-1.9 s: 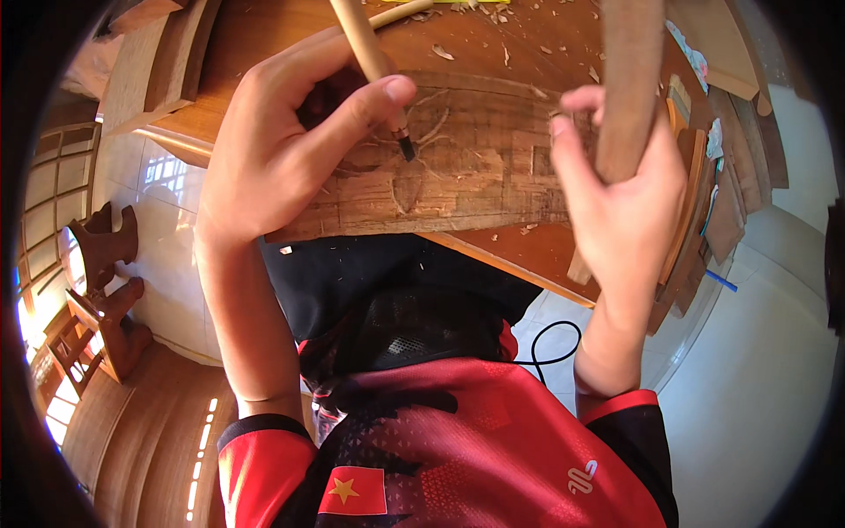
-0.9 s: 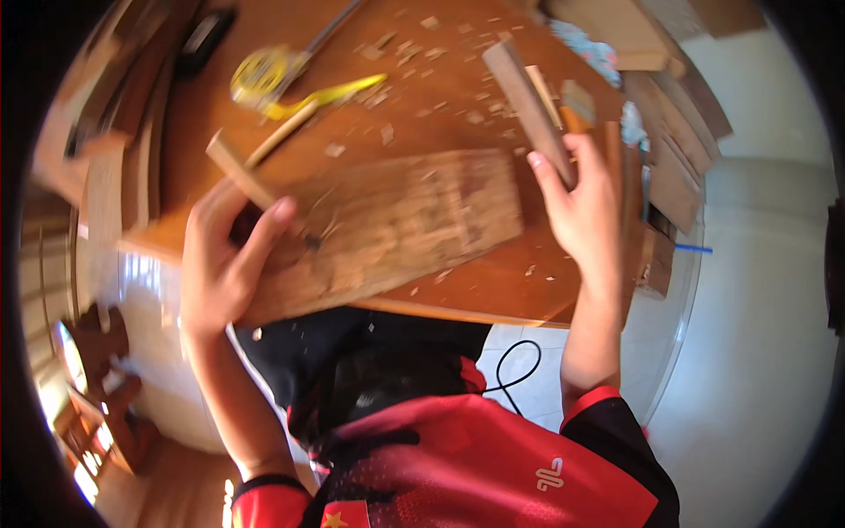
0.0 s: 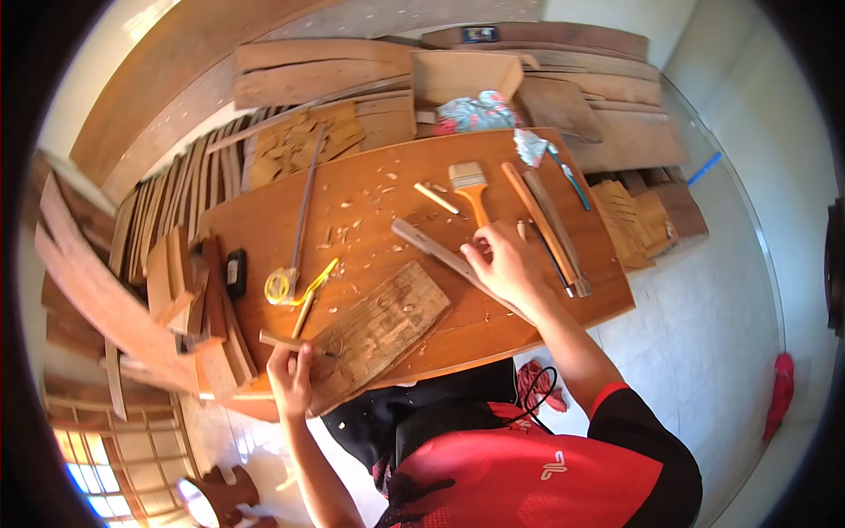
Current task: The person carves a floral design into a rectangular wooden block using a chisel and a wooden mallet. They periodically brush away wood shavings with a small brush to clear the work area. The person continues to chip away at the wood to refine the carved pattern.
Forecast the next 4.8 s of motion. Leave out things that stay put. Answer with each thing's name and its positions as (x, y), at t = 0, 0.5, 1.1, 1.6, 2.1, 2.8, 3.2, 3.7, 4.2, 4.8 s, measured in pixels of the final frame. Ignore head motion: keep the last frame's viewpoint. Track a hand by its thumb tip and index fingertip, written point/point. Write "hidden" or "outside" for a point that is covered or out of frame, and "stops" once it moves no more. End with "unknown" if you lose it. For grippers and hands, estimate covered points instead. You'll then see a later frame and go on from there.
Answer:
flat chisel with pale wooden handle: (296, 346) (336, 343) (280, 418) (306, 387) (301, 328) (318, 291) stops
orange-handled paintbrush: (471, 193) (471, 193) (471, 185) (431, 235) (395, 346) (426, 296) (441, 299) (439, 296) (407, 258) (399, 291)
left hand: (306, 346)/(310, 354) (343, 346)/(350, 346) (291, 416)/(300, 416) (319, 387)/(325, 383) (307, 331)/(297, 342) (334, 437)/(332, 432) (366, 443)/(370, 439) (372, 412)/(367, 407) (329, 388)/(279, 351) (317, 342)/(296, 317)
right hand: (471, 249)/(487, 243) (548, 235)/(561, 231) (480, 193)/(465, 169) (472, 231)/(442, 230) (401, 348)/(403, 347) (437, 291)/(438, 301) (450, 300)/(449, 306) (447, 294)/(439, 279) (419, 275)/(410, 263) (415, 280)/(403, 272)

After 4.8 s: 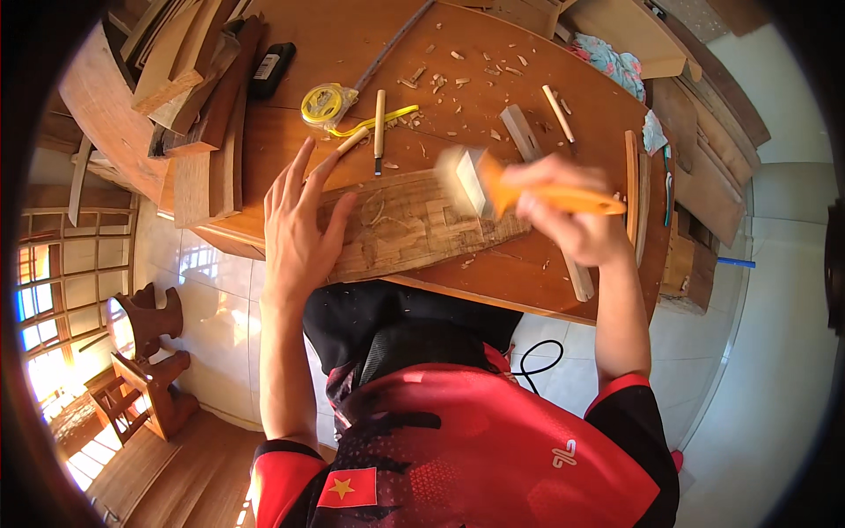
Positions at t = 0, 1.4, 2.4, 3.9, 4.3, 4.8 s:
orange-handled paintbrush: (502, 189) (551, 168) (395, 210) (445, 222) (470, 209) (494, 169)
left hand: (346, 194)/(334, 150) (462, 188)/(453, 185) (309, 204)/(309, 182) (313, 163)/(308, 146) (341, 162)/(339, 153) (343, 166)/(337, 156)
right hand: (528, 187)/(520, 170) (561, 185)/(558, 163) (427, 182)/(414, 171) (470, 225)/(463, 205) (482, 223)/(474, 206) (495, 191)/(494, 177)

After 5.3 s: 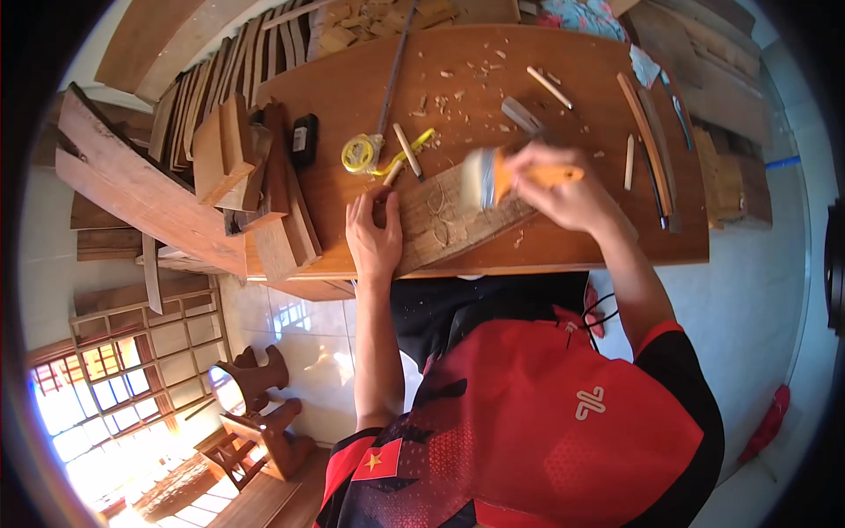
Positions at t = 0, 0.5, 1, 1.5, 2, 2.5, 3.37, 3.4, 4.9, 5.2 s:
carved rectangular wooden block: (456, 211) (456, 211) (460, 196) (433, 148) (509, 108) (568, 114) (548, 130) (552, 129) (443, 135) (423, 159)
orange-handled paintbrush: (507, 177) (531, 210) (492, 215) (542, 110) (543, 114) (527, 92) (513, 99) (507, 85) (523, 144) (507, 159)
left hand: (392, 197)/(388, 193) (400, 206)/(384, 191) (412, 266)/(374, 198) (424, 195)/(346, 78) (463, 137)/(411, 20) (488, 141)/(423, 24) (449, 198)/(394, 61) (454, 198)/(395, 61) (391, 234)/(354, 124) (405, 250)/(369, 139)
right hand: (522, 173)/(522, 164) (540, 214)/(539, 204) (517, 204)/(518, 194) (561, 110)/(556, 98) (564, 96)/(547, 97) (537, 89)/(526, 99) (529, 88)/(514, 95) (530, 85)/(515, 92) (546, 123)/(523, 117) (546, 159)/(528, 144)

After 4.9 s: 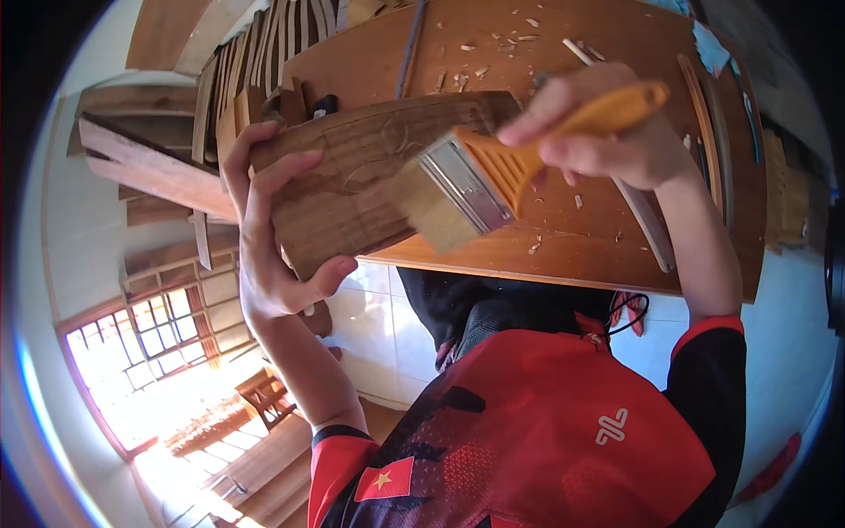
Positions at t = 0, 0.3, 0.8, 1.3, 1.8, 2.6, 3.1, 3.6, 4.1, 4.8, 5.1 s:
carved rectangular wooden block: (383, 172) (391, 188) (403, 197) (410, 189) (404, 197) (417, 186) (406, 187) (411, 198) (413, 224) (454, 216) (461, 213)
orange-handled paintbrush: (504, 165) (475, 185) (518, 211) (535, 163) (519, 150) (521, 73) (507, 151) (522, 158) (552, 136) (535, 157) (519, 180)
left hand: (355, 262)/(310, 151) (372, 276)/(325, 167) (403, 291)/(350, 169) (395, 284)/(363, 157) (393, 298)/(364, 179) (390, 283)/(340, 168) (377, 276)/(331, 172) (380, 290)/(329, 195) (372, 335)/(327, 252) (386, 271)/(346, 249) (388, 266)/(364, 243)
right hand: (537, 137)/(509, 127) (535, 185)/(508, 167) (494, 231)/(467, 212) (500, 231)/(480, 217) (479, 241)/(490, 227) (560, 44)/(529, 80) (552, 107)/(523, 127) (560, 103)/(537, 118) (593, 117)/(575, 124) (572, 173)/(556, 150) (562, 195)/(537, 175)

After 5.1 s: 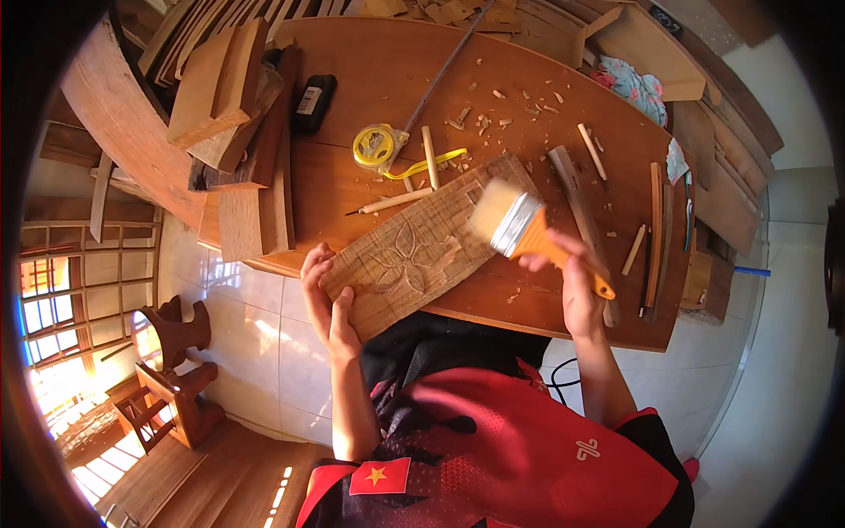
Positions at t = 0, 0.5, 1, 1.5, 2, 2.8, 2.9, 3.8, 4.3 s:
carved rectangular wooden block: (425, 248) (424, 254) (428, 254) (444, 248) (457, 235) (472, 247) (473, 246) (474, 253) (474, 253)
flat chisel with pale wooden handle: (430, 160) (430, 160) (430, 160) (430, 160) (430, 160) (430, 160) (430, 160) (430, 160) (506, 152)
long wooden mallet stick: (588, 231) (588, 231) (588, 231) (588, 231) (588, 231) (588, 231) (588, 231) (587, 237) (612, 231)
orange-handled paintbrush: (535, 236) (533, 217) (540, 219) (605, 224) (650, 210) (624, 182) stops
left hand: (349, 293)/(327, 260) (351, 299)/(332, 266) (353, 306)/(338, 273) (349, 291)/(336, 270) (452, 296)/(445, 219) (463, 300)/(480, 225) (468, 292)/(478, 219) (437, 167)/(399, 157) (505, 156)/(487, 156)
right hand: (569, 258)/(544, 235) (563, 238)/(545, 215) (566, 244)/(554, 218) (627, 250)/(619, 227) (643, 236)/(649, 209) (618, 193)/(614, 185) (601, 192)/(603, 187) (580, 240)/(591, 228) (608, 238)/(615, 228)

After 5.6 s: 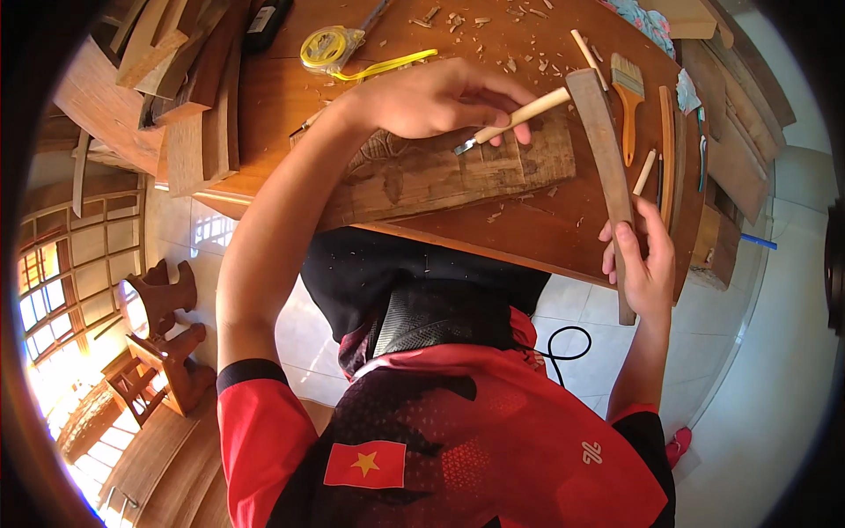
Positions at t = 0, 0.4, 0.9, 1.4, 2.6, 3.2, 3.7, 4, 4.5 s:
flat chisel with pale wooden handle: (515, 120) (515, 133) (513, 138) (507, 144) (518, 138) (519, 136) (514, 140) stops
long wooden mallet stick: (614, 191) (639, 211) (610, 227) (611, 235) (607, 226) (619, 226) (603, 228) (636, 234) (597, 233)
left hand: (510, 123)/(537, 118) (512, 134)/(542, 132) (516, 138)/(546, 133) (510, 141)/(539, 138) (521, 138)/(553, 137) (519, 140)/(553, 136) (515, 140)/(549, 142) (509, 141)/(544, 140) (502, 139)/(542, 141)
right hand: (621, 222)/(618, 197) (636, 243)/(627, 218) (618, 244)/(602, 225) (617, 249)/(594, 232) (617, 250)/(597, 231) (634, 245)/(613, 225) (622, 245)/(599, 224) (626, 248)/(608, 224) (612, 248)/(594, 225)

